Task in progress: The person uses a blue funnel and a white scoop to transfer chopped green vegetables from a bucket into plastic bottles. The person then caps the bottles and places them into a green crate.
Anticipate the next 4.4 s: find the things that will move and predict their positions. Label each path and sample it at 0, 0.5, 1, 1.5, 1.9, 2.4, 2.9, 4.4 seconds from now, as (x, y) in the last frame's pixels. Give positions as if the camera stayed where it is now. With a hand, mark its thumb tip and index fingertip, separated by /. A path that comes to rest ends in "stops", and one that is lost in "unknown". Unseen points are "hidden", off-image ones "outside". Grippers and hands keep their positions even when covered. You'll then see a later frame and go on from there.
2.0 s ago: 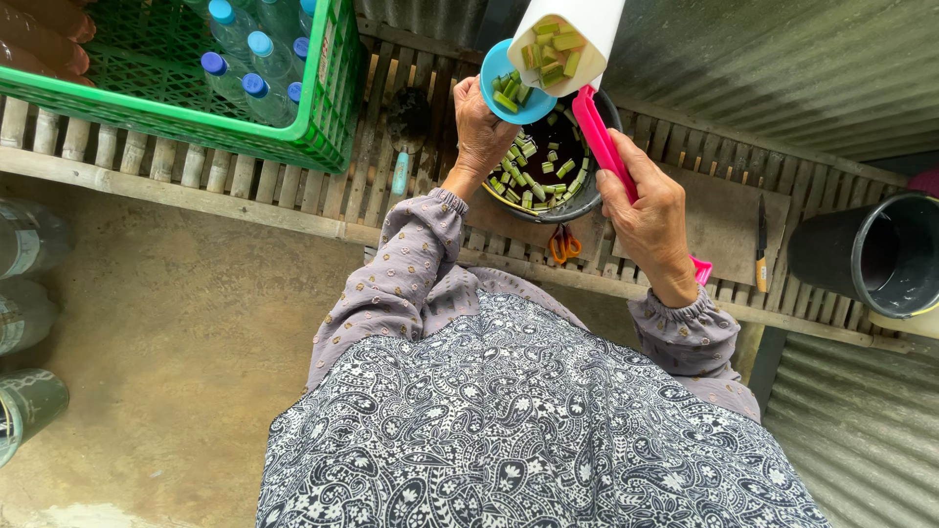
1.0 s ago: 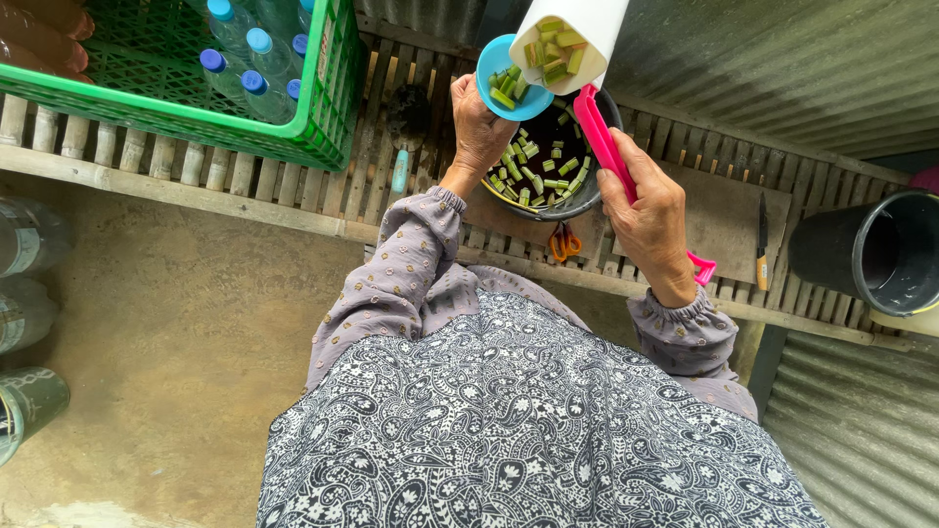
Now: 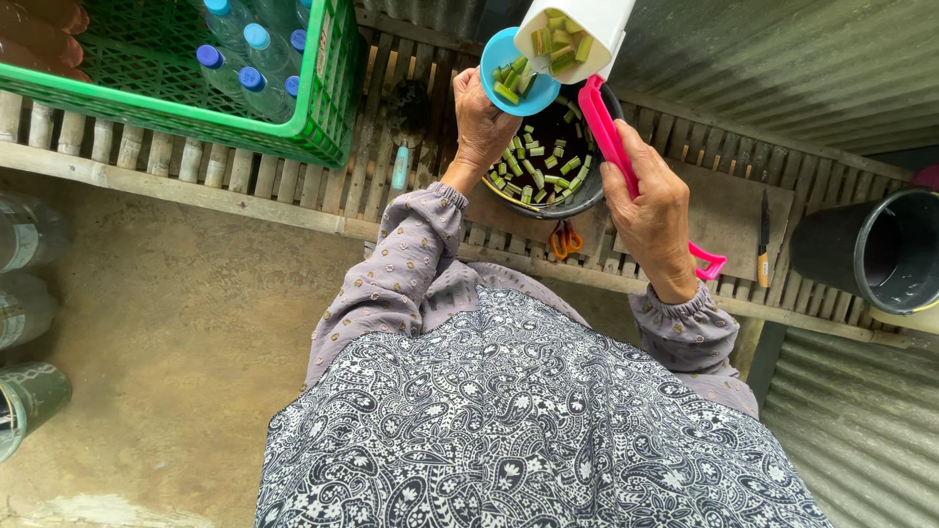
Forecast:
white scoop with pink handle: (572, 40) (592, 64) (544, 143) (613, 42) (570, 39) stops
right hand: (608, 163)/(621, 119) (602, 163)/(605, 136) (558, 185)/(556, 171) (645, 173)/(644, 134) (610, 169)/(614, 126) (598, 171)/(610, 125) stops

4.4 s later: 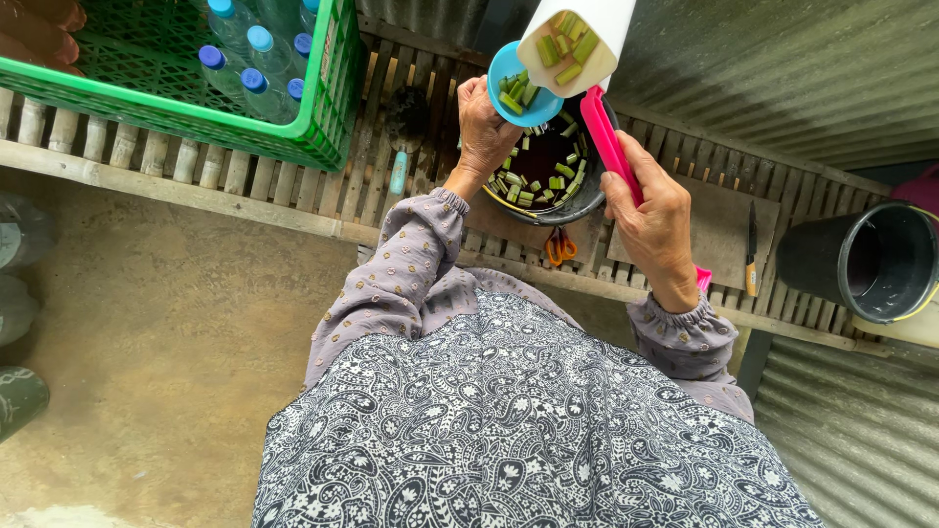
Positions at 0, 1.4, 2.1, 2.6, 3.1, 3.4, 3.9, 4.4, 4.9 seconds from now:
blue funnel: (521, 87) (518, 91) (516, 126) (513, 117) (467, 94) (464, 99) (475, 99) (509, 81) (504, 91)
white scoop with pink handle: (575, 48) (579, 59) (574, 120) (573, 119) (516, 135) (532, 137) (532, 148) (606, 57) (553, 41)
left hand: (537, 107)/(524, 99) (530, 114)/(521, 101) (523, 146)/(515, 126) (515, 138)/(506, 123) (479, 120)/(467, 96) (481, 123)/(453, 89) (491, 124)/(474, 101) (516, 109)/(512, 95) (517, 107)/(512, 99)
right hand: (604, 176)/(617, 130) (584, 190)/(603, 152) (550, 235)/(576, 208) (554, 231)/(573, 202) (515, 206)/(519, 181) (530, 205)/(533, 186) (544, 210)/(543, 191) (614, 193)/(622, 156) (566, 179)/(582, 141)

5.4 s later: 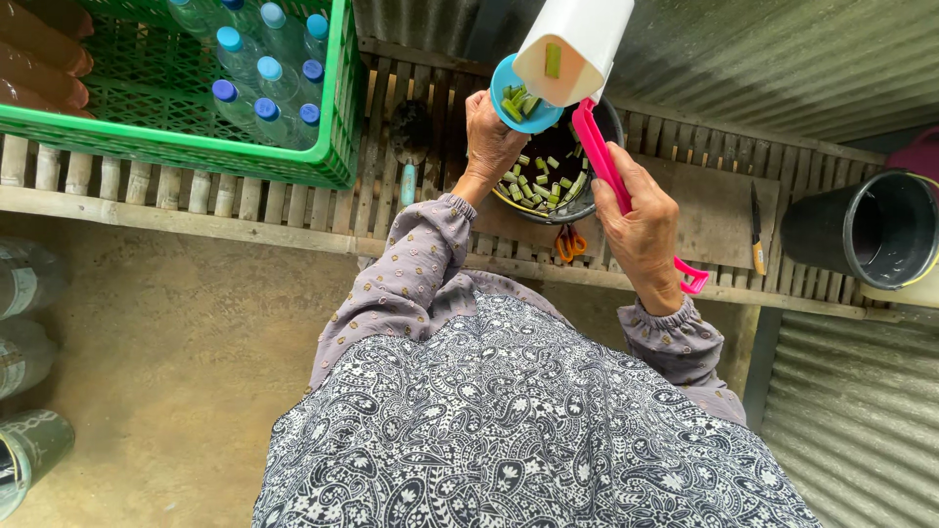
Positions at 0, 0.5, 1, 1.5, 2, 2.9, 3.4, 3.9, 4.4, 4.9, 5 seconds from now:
blue funnel: (522, 100) (516, 95) (516, 96) (520, 98) (521, 97) (519, 102) (515, 100) (502, 95) (503, 101) (518, 94) (517, 94)
white scoop with pink handle: (572, 54) (570, 56) (572, 56) (568, 54) (574, 53) (567, 58) (564, 60) (613, 86) (545, 164) (603, 101) (612, 82)
left hand: (539, 116)/(530, 107) (536, 111)/(528, 107) (537, 113)/(528, 105) (538, 114)/(528, 107) (535, 114)/(528, 106) (535, 115)/(527, 109) (536, 115)/(526, 111) (518, 121)/(510, 105) (518, 126)/(511, 107) (529, 117)/(526, 108) (529, 116)/(526, 107)
right hand: (598, 180)/(613, 143) (597, 180)/(611, 139) (599, 181)/(613, 141) (595, 179)/(610, 141) (600, 179)/(616, 141) (595, 181)/(612, 141) (592, 182)/(607, 144) (606, 179)/(615, 152) (556, 203)/(554, 199) (633, 197)/(630, 170) (642, 196)/(639, 165)

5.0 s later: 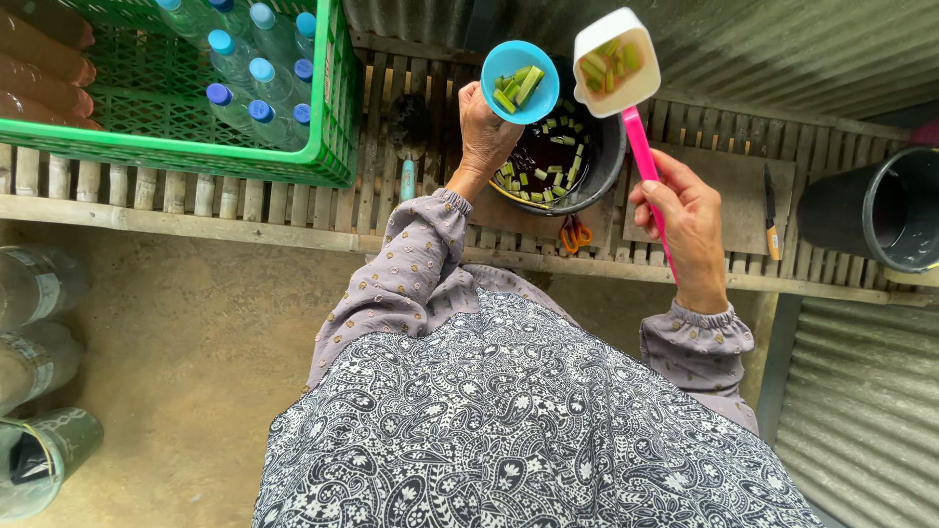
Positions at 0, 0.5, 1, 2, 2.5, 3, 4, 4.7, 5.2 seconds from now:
white scoop with pink handle: (616, 66) (564, 45) (558, 49) (556, 52) (557, 53) (556, 56) (555, 56) (557, 59) (552, 146)
right hand: (649, 184)/(646, 152) (603, 170)/(614, 125) (595, 171)/(607, 127) (594, 173)/(604, 129) (593, 174)/(606, 132) (594, 177)/(607, 135) (590, 177)/(605, 136) (593, 177)/(606, 136) (574, 192)/(570, 181)

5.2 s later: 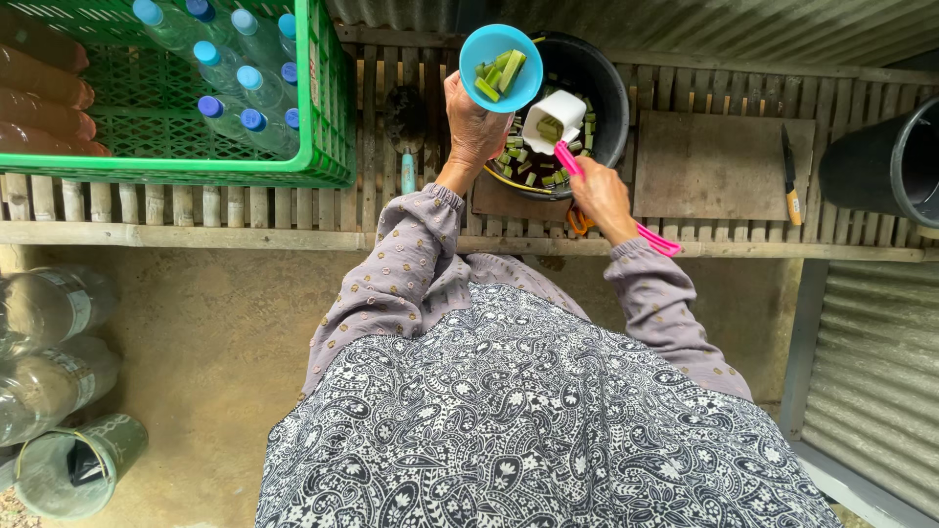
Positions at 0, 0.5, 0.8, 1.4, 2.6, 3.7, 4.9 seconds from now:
white scoop with pink handle: (555, 123) (559, 125) (565, 112) (585, 28) (542, 29) (540, 34) (539, 37)
right hand: (580, 170)/(576, 159) (574, 176)/(571, 163) (589, 172)/(585, 157) (628, 160)/(629, 120) (591, 159)/(599, 112) stops

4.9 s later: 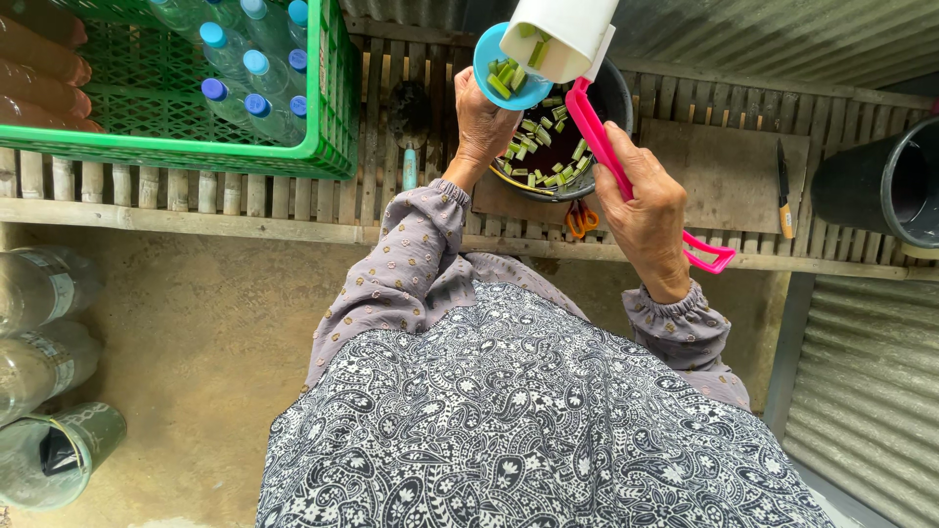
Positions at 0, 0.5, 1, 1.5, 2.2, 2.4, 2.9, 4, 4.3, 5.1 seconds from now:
white scoop with pink handle: (558, 40) (547, 43) (546, 44) (619, 48) (551, 116) (584, 94) (586, 39) (547, 32) (544, 35) (540, 40)
right hand: (598, 164)/(611, 123) (590, 168)/(601, 127) (589, 171)/(597, 132) (612, 157)/(623, 123) (571, 172)/(570, 154) (610, 170)/(609, 148) (626, 168)/(627, 127) (590, 159)/(600, 112) (587, 162)/(599, 114) (586, 165)/(598, 120)

